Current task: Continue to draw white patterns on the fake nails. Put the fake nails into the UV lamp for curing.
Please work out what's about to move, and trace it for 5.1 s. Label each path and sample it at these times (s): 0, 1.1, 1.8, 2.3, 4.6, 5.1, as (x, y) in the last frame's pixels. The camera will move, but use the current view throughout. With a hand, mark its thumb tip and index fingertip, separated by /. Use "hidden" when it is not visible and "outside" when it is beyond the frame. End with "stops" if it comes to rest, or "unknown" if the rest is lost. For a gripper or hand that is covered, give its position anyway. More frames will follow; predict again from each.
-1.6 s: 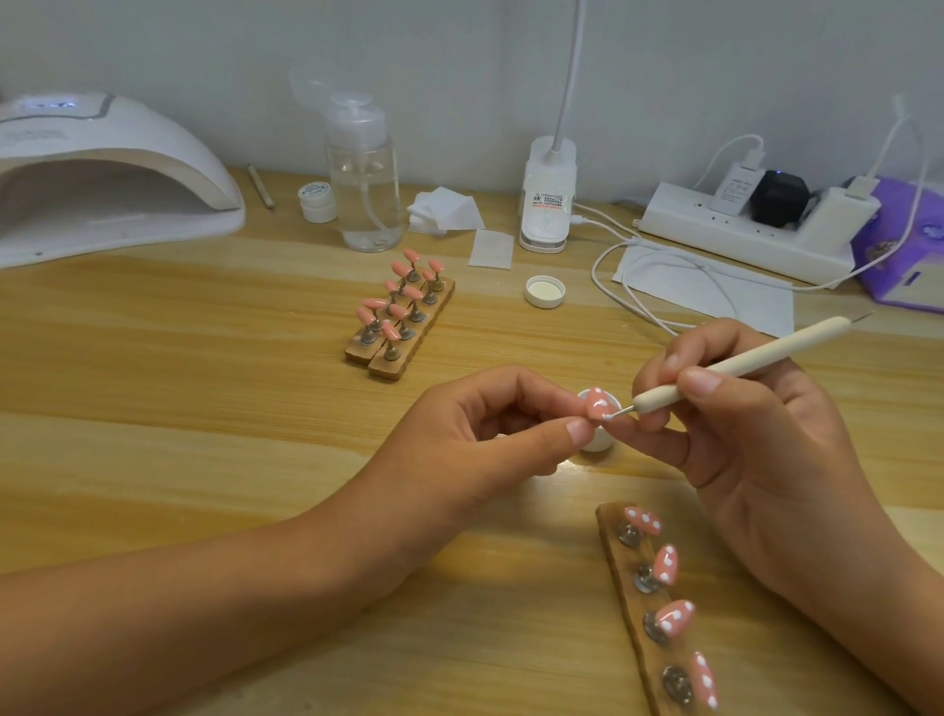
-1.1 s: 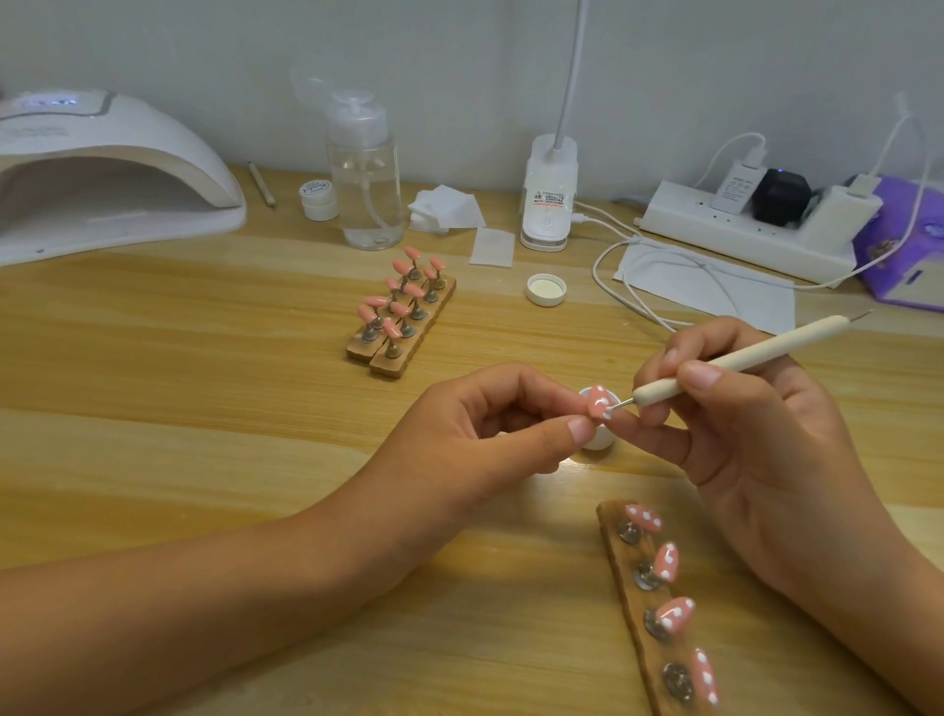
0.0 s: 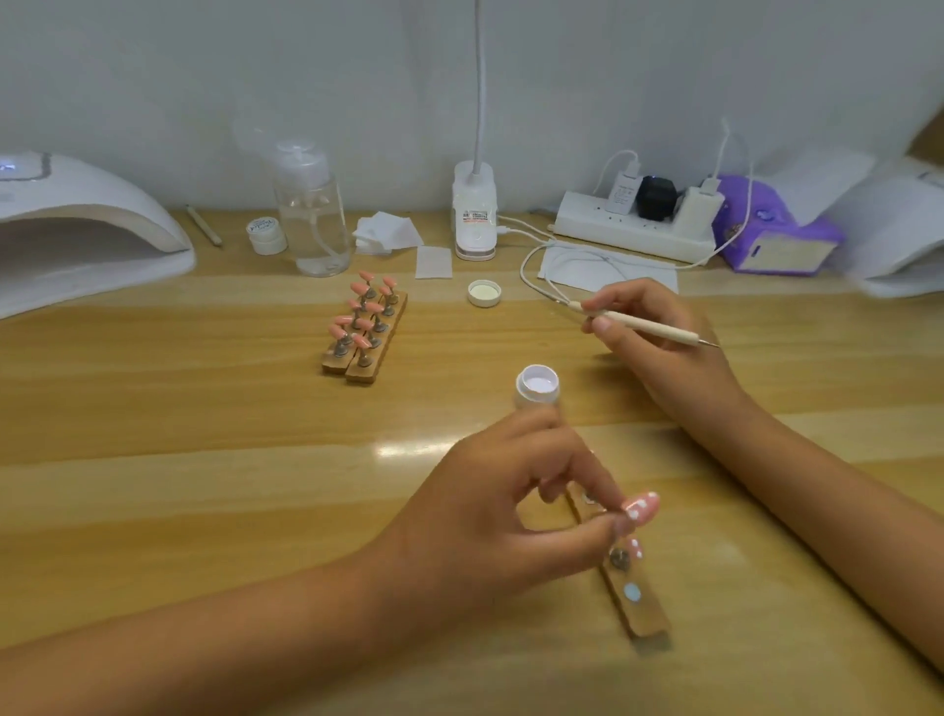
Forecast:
cream dotting pen: (646, 326) (594, 382) stops
wooden holder with white-dotted pink nails: (618, 565) (608, 545) (593, 521) hidden hidden hidden
large white-dotted pink fake nail on metal stand: (639, 509) (664, 582) (677, 535) hidden hidden hidden
left hand: (639, 521)/(621, 511) (596, 442)/(575, 451) (592, 450)/(551, 467) unknown
right hand: (591, 321)/(589, 306) (630, 375)/(579, 352) (692, 552)/(674, 544) unknown

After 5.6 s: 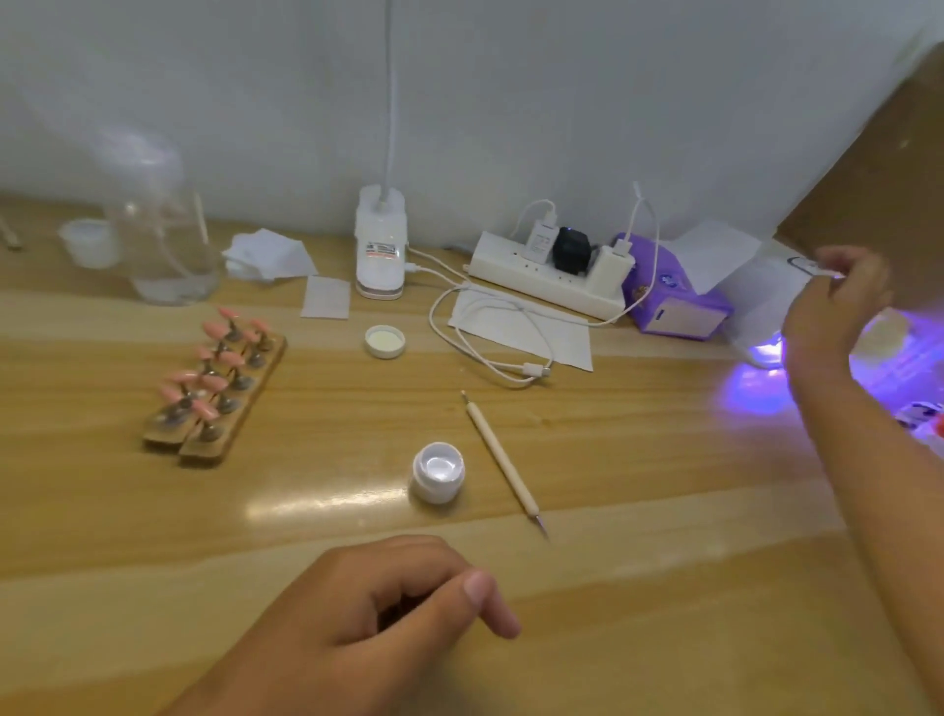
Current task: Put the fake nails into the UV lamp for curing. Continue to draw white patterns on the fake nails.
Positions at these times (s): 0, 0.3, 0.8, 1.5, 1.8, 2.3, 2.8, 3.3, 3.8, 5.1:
cream dotting pen: (503, 459) (503, 459) (475, 413) (589, 349) (569, 352) (563, 355) (544, 371) (532, 393) (514, 399) (539, 416)
wooden holder with pink nails: (236, 396) (236, 396) (252, 386) (282, 392) (319, 457) (402, 575) (430, 624) stops
small pink fake nail on metal stand: (258, 326) (258, 326) (259, 325) (269, 325) (297, 379) (361, 476) (406, 487) (418, 511) (367, 418) (411, 472)
small pink fake nail on metal stand: (251, 337) (251, 337) (245, 337) (262, 336) (295, 394) (369, 503) (424, 547) stops
left hand: (491, 592)/(523, 615) (502, 586)/(520, 639) (258, 444)/(169, 444) (285, 427)/(293, 403) (352, 514)/(354, 465) (346, 497)/(321, 462) (384, 517)/(409, 484) (426, 537)/(418, 523) (396, 466)/(387, 445) (392, 489)/(425, 482)
right hand: (828, 299)/(813, 259) (558, 365)/(567, 341) (473, 444)/(472, 431) (561, 354)/(551, 342) (563, 349)/(546, 352) (555, 351)/(541, 353) (526, 373)/(509, 376) (506, 402)/(499, 399) (483, 414)/(477, 417) (487, 439)/(476, 429)

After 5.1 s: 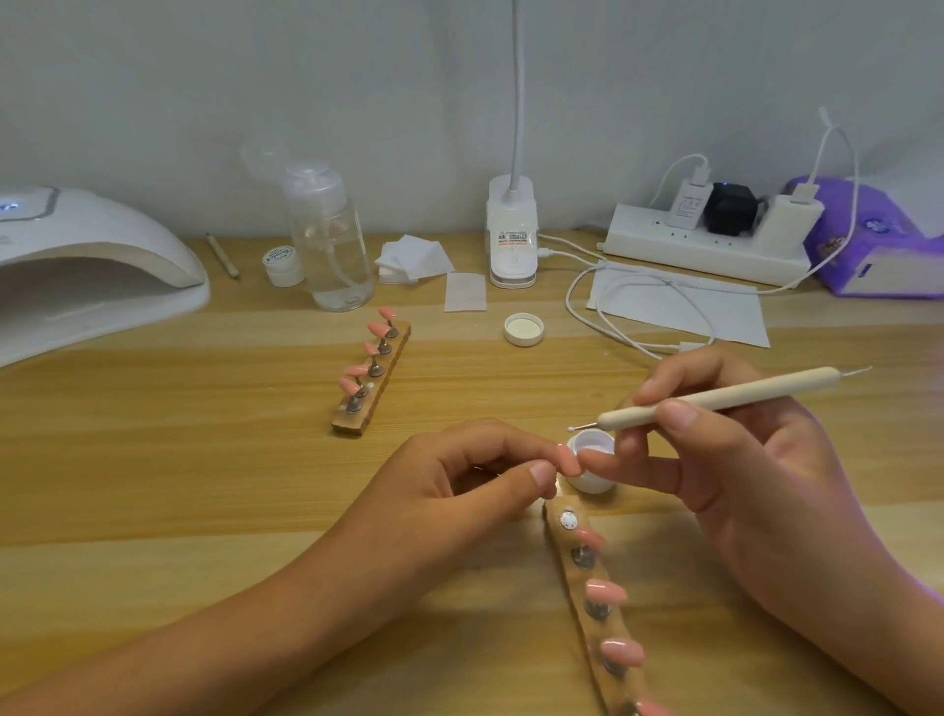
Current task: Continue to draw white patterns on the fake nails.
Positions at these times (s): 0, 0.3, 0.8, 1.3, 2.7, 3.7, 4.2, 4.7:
cream dotting pen: (720, 399) (730, 393) (716, 407) (739, 404) (740, 433) (735, 436) (733, 436) (699, 376)
left hand: (552, 476)/(587, 471) (569, 490)/(570, 465) (568, 494)/(570, 485) (558, 488)/(574, 473) (566, 491)/(577, 481) stops
right hand: (658, 424)/(644, 414) (676, 414)/(654, 414) (660, 432)/(637, 441) (656, 426)/(646, 407) (629, 453)/(631, 444) (627, 462)/(631, 456) (624, 459)/(632, 448) (626, 400)/(612, 403)

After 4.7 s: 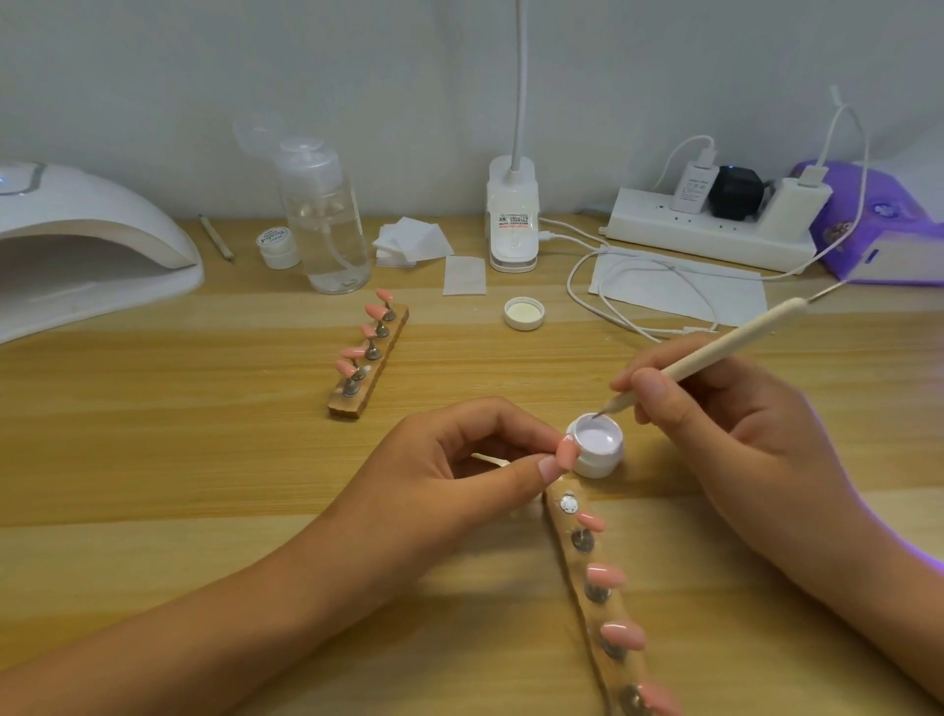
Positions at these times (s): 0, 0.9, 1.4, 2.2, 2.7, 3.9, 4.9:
cream dotting pen: (705, 356) (761, 399) (748, 409) (742, 417) (743, 417) (731, 359) (707, 391)
right hand: (630, 380)/(615, 384) (657, 410)/(654, 405) (634, 436)/(652, 431) (633, 443)/(646, 439) (626, 449)/(650, 438) (649, 389)/(639, 393) (641, 425)/(656, 413)

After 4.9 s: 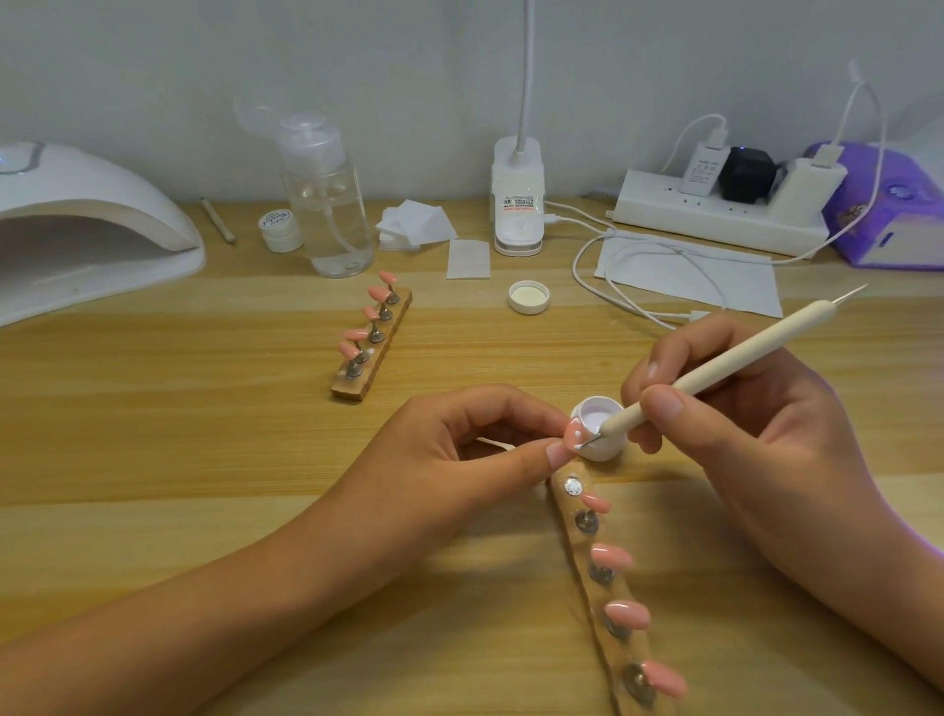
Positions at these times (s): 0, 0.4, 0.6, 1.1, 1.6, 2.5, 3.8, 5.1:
cream dotting pen: (717, 369) (724, 368) (722, 368) (722, 367) (752, 326) (715, 336) (751, 309) (714, 352)
small pink fake nail on metal stand: (574, 435) (574, 434) (574, 434) (574, 434) (568, 439) (591, 464) stops
small pink fake nail on metal stand: (596, 503) (596, 503) (596, 503) (596, 503) (596, 503) (603, 499) (545, 380) (567, 426)
left hand: (569, 460)/(582, 444) (570, 458)/(585, 444) (568, 457)/(588, 442) (572, 459)/(585, 443) (580, 468)/(571, 450) (590, 519)/(616, 492) (553, 421)/(566, 406) (566, 453)/(583, 436)
right hand: (649, 404)/(664, 392) (652, 403)/(666, 389) (667, 396)/(660, 387) (657, 404)/(660, 387) (688, 341)/(701, 337) (646, 357)/(643, 371) (701, 312)/(685, 331) (683, 363)/(643, 359)

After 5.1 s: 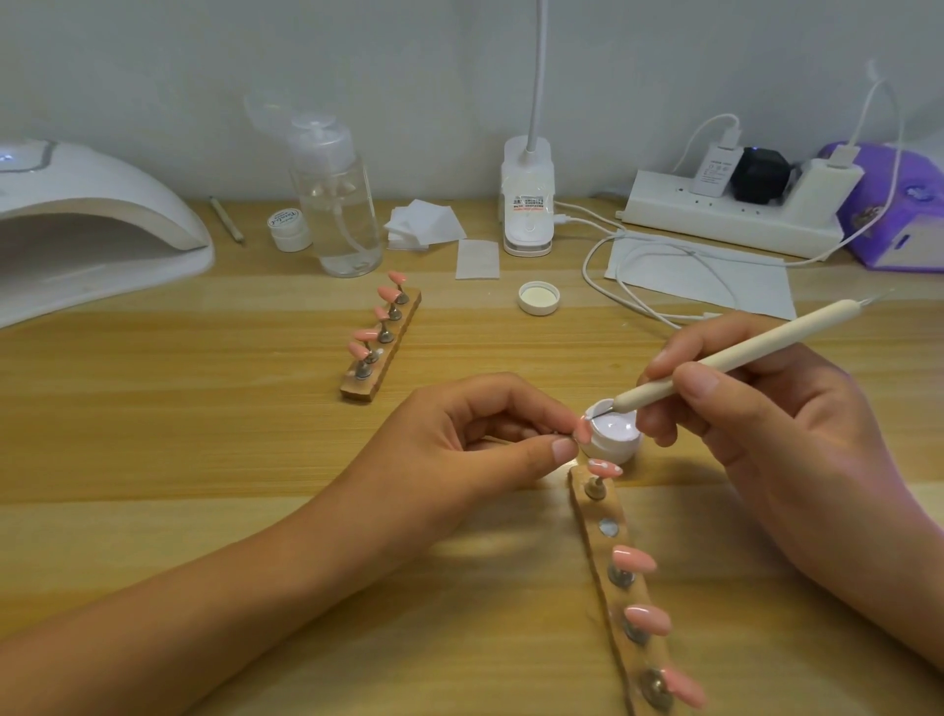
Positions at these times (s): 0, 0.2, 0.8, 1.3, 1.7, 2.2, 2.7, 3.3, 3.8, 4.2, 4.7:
cream dotting pen: (736, 356) (741, 354) (734, 356) (735, 354) (756, 338) (716, 356) (762, 331) (748, 356) (743, 359) (741, 360) (768, 349)
small pink fake nail on metal stand: (583, 430) (582, 430) (583, 432) (582, 431) (580, 409) (581, 408) (580, 414) (582, 422) stops
left hand: (580, 457)/(599, 440) (576, 456)/(596, 440) (579, 458)/(595, 441) (578, 458)/(596, 441) (573, 451)/(594, 426) (572, 440)/(594, 421) (576, 449)/(592, 428) stops
right hand: (704, 367)/(661, 363) (710, 363)/(665, 359) (705, 365)/(662, 361) (709, 367)/(663, 359) (687, 364)/(683, 375) (646, 386)/(647, 401) (682, 354)/(678, 360) (715, 368)/(675, 367) (700, 365)/(664, 364) (702, 366)/(663, 363) (715, 359)/(687, 357)

